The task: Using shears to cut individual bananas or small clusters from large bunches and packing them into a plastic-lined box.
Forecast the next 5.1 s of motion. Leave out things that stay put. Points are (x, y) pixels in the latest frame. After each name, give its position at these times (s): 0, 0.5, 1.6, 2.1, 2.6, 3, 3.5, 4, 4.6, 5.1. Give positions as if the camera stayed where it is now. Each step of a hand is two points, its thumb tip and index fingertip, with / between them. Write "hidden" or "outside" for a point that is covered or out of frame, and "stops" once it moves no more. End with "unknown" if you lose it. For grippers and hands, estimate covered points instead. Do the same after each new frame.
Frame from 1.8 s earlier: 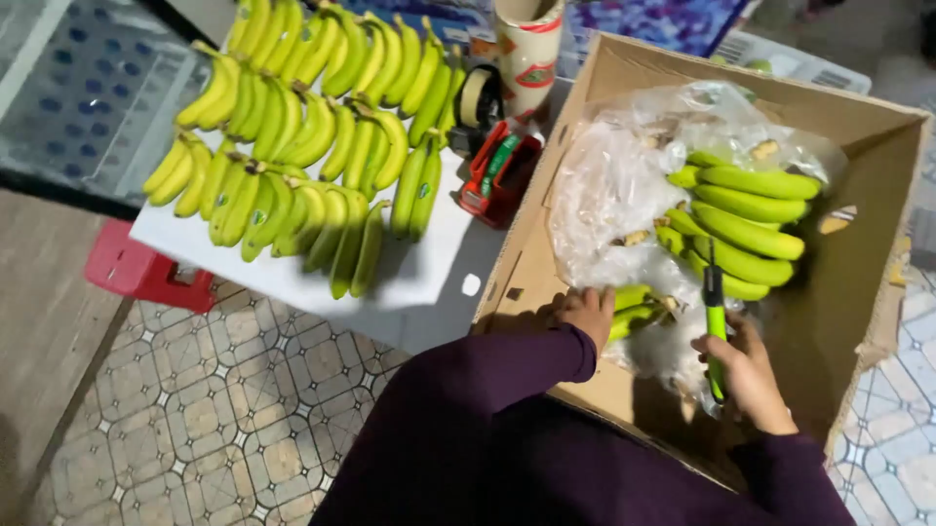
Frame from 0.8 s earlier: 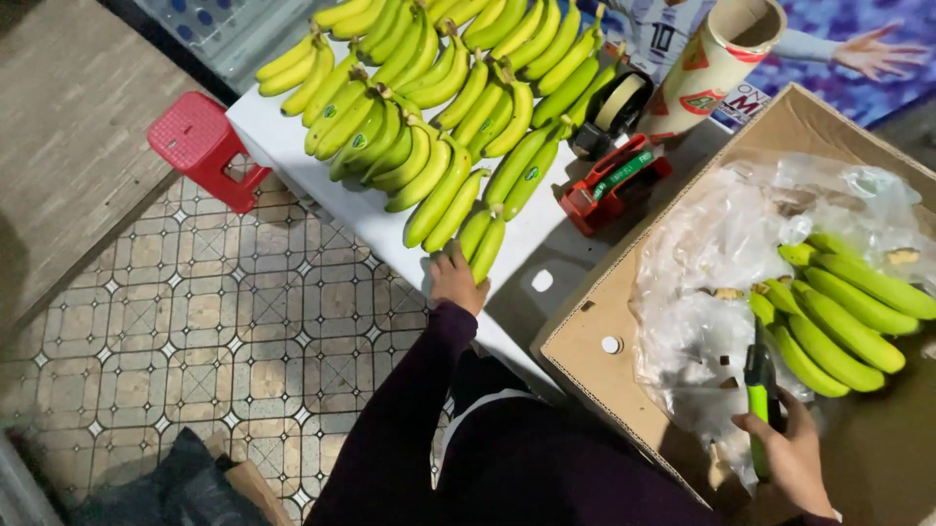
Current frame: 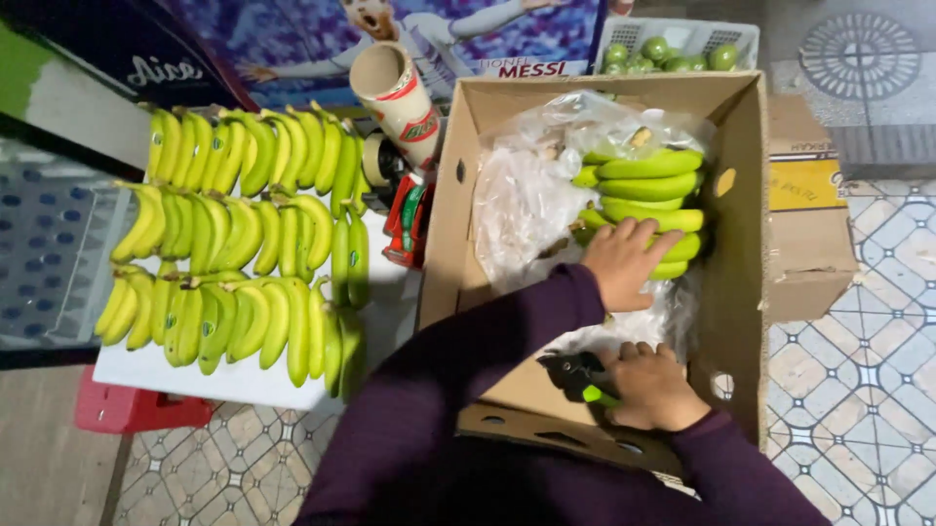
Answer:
green and black pruning shears: (579, 380) (590, 366) (669, 294) (659, 294) (649, 303) (645, 306) (649, 302) (630, 343) (599, 332) (597, 337)
green banana cluster: (651, 237) (658, 228) (559, 316) (547, 307) (525, 302) (533, 309) (534, 313) (497, 313) (497, 327) (497, 332)
left hand: (647, 298)/(678, 233) (658, 277)/(675, 189) (540, 279)/(541, 246) (563, 326)/(549, 296) (546, 325)/(533, 299) (547, 343)/(540, 309) (561, 339)/(536, 312) (494, 295)/(514, 303) (482, 297)/(522, 286) (481, 304)/(522, 302)
right hand: (611, 414)/(603, 353) (620, 400)/(611, 333) (646, 320)/(662, 298) (646, 320)/(650, 301) (661, 324)/(641, 312) (656, 324)/(636, 314) (657, 324)/(638, 311) (654, 394)/(612, 351) (619, 407)/(623, 315) (615, 411)/(618, 315)

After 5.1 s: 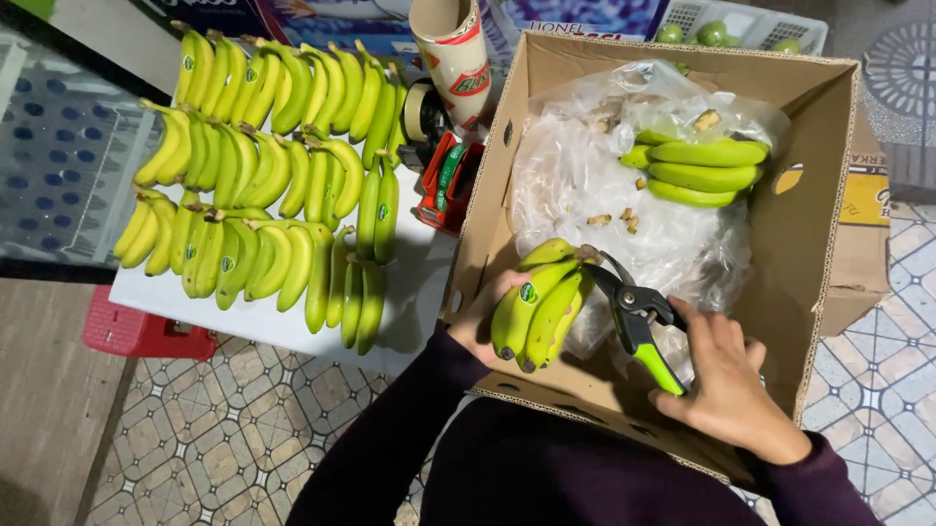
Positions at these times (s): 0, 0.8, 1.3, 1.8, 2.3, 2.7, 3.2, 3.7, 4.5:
green and black pruning shears: (643, 321) (641, 326) (670, 324) (710, 332) (727, 342) (656, 326) (622, 317) (650, 322) (667, 343)
green banana cluster: (538, 304) (540, 319) (526, 318) (538, 329) (534, 321) (528, 314) (535, 311) (540, 305) (534, 304)
left hand: (532, 272)/(572, 276) (534, 294)/(559, 291) (518, 291)/(561, 306) (529, 302)/(564, 314) (519, 291)/(567, 300) (521, 285)/(569, 295) (529, 292)/(550, 264) (529, 281)/(559, 268) (513, 269)/(563, 263)
right hand: (652, 398)/(669, 302) (653, 395)/(666, 303) (713, 397)/(693, 299) (769, 411)/(728, 306) (777, 427)/(740, 316) (682, 410)/(679, 300) (624, 385)/(653, 293) (656, 369)/(659, 310) (717, 391)/(631, 350)

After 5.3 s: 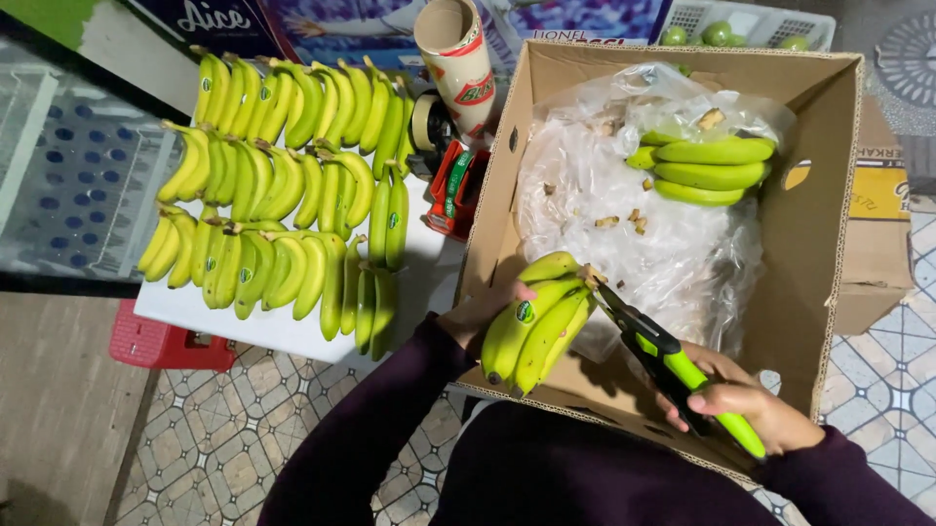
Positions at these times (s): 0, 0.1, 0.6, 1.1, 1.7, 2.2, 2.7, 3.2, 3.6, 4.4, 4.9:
green and black pruning shears: (665, 362) (670, 364) (699, 385) (702, 357) (692, 363) (698, 372) (726, 382) (705, 382) (704, 378) (706, 377) (669, 317)
green banana cluster: (537, 321) (538, 321) (543, 324) (543, 301) (540, 306) (541, 319) (552, 315) (548, 319) (551, 317) (554, 302) (546, 278)
left hand: (539, 292)/(581, 273) (541, 293)/(569, 281) (557, 293)/(599, 288) (526, 264)/(566, 270) (540, 271)/(584, 268) (558, 296)/(596, 292) (562, 286)/(602, 297) (570, 298)/(582, 312) (572, 298)/(589, 306) (571, 277)/(598, 281) (528, 224)/(570, 244)
right hand: (689, 405)/(650, 380) (690, 403)/(662, 383) (757, 427)/(684, 418) (764, 406)/(670, 375) (754, 400)/(662, 381) (766, 411)/(677, 381) (816, 410)/(682, 387) (777, 383)/(664, 388) (781, 382)/(671, 388) (766, 409)/(696, 407) (654, 356)/(697, 298)

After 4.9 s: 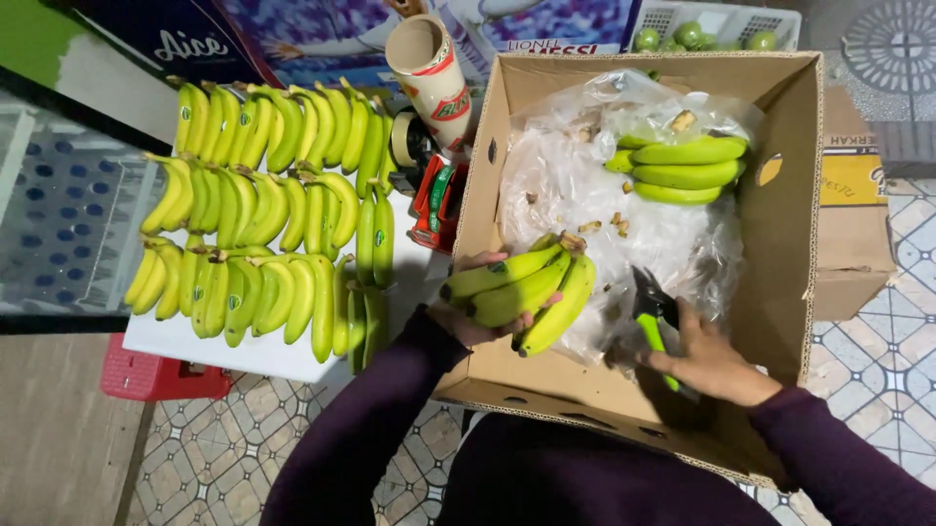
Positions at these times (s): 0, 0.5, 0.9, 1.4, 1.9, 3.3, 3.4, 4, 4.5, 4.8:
green and black pruning shears: (655, 319) (642, 337) stops
green banana cluster: (526, 292) (592, 320) (723, 245) (608, 212) (623, 238) stops
banana pair with sticker: hidden (563, 314) (441, 317) (519, 303) (536, 311) (375, 296) stops
left hand: (505, 239)/(548, 257) (549, 284)/(615, 302) (413, 267)/(501, 266) (478, 273)/(538, 270) (474, 312)/(489, 292) (328, 369)/(335, 350) (395, 368)/(408, 326) (451, 359)/(450, 360) (446, 255)/(412, 232) (436, 228)/(390, 197)
right hand: (641, 360)/(680, 299) (660, 328)/(608, 256) (760, 243)/(744, 179) (612, 215)/(662, 174) (544, 362)/(531, 294) (389, 386)/(397, 342) (486, 393)/(493, 367) (790, 397)/(813, 339) (803, 383)/(822, 345) (746, 381)/(755, 338)

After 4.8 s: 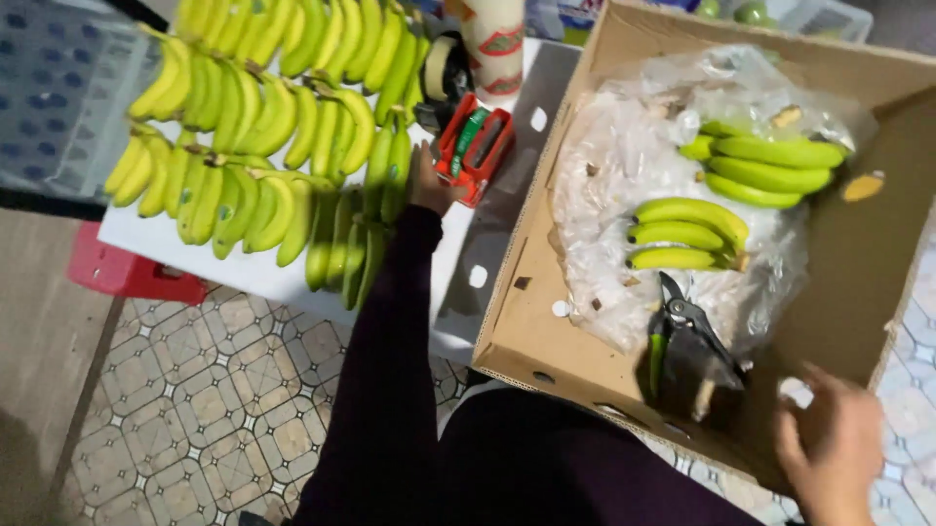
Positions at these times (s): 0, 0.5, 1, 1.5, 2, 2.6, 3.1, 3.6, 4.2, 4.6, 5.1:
green and black pruning shears: (680, 324) (675, 328) (713, 379) (896, 506) (725, 351) (676, 327) (660, 331) (670, 337) (739, 271) (711, 290) (723, 293)
green banana cluster: (687, 235) (687, 235) (688, 239) (655, 262) (621, 247) (561, 274) (557, 294) (578, 302) (597, 268) (522, 259) (447, 185)
red tape dispenser: (471, 148) (504, 142) (518, 142) stops
left hand: (477, 190)/(432, 145) (500, 187)/(473, 144) (693, 230)/(737, 193) (677, 266)/(692, 245) (643, 211)/(652, 210) (560, 220)/(589, 228) (568, 233)/(598, 236) (586, 258)/(601, 272) (590, 223)/(625, 240) (512, 221)/(550, 228) (459, 168)/(452, 156)
right hand: (786, 411)/(808, 371) (631, 375)/(692, 330) (741, 398)/(707, 396) (821, 497)/(778, 489) (814, 437)/(693, 349) (771, 385)/(632, 351) (723, 395)/(629, 324) (704, 408)/(647, 364) (695, 290)/(709, 287) (710, 278)/(765, 261) (793, 165)/(809, 171)

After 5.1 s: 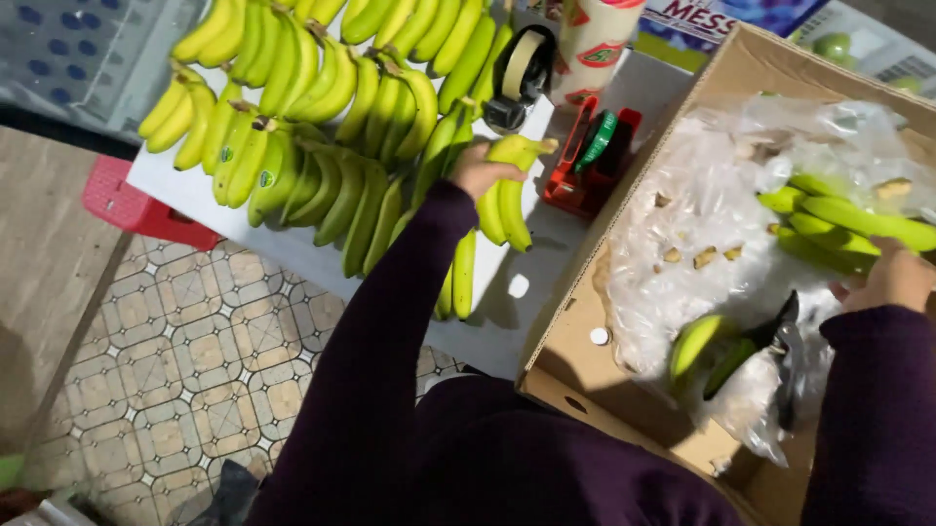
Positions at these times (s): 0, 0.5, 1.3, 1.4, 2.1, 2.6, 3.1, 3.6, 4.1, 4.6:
green and black pruning shears: (768, 351) (768, 351) (768, 351) (768, 351) (768, 351) (768, 351) (787, 367) (892, 446) (784, 424) (723, 369)
green banana cluster: (507, 190) (527, 175) (499, 157) (505, 157) (501, 180) stops
large green banana bunch: (845, 226) (846, 222) hidden hidden (918, 467) (724, 341) (663, 321) (662, 296) (664, 322) (651, 319)
clear plastic liner: (746, 256) (746, 256) hidden hidden (803, 278) (858, 315) stops
left hand: (525, 176)/(518, 160) (520, 178)/(499, 133) (504, 179)/(494, 157) (534, 190)/(515, 149) (735, 242)/(736, 219) (716, 376)/(715, 284) (670, 355)/(643, 279) (647, 343)/(657, 262) (642, 378)/(655, 283) (627, 370)/(649, 289)
right hand: (878, 233)/(893, 242) (892, 210)/(885, 209) unknown

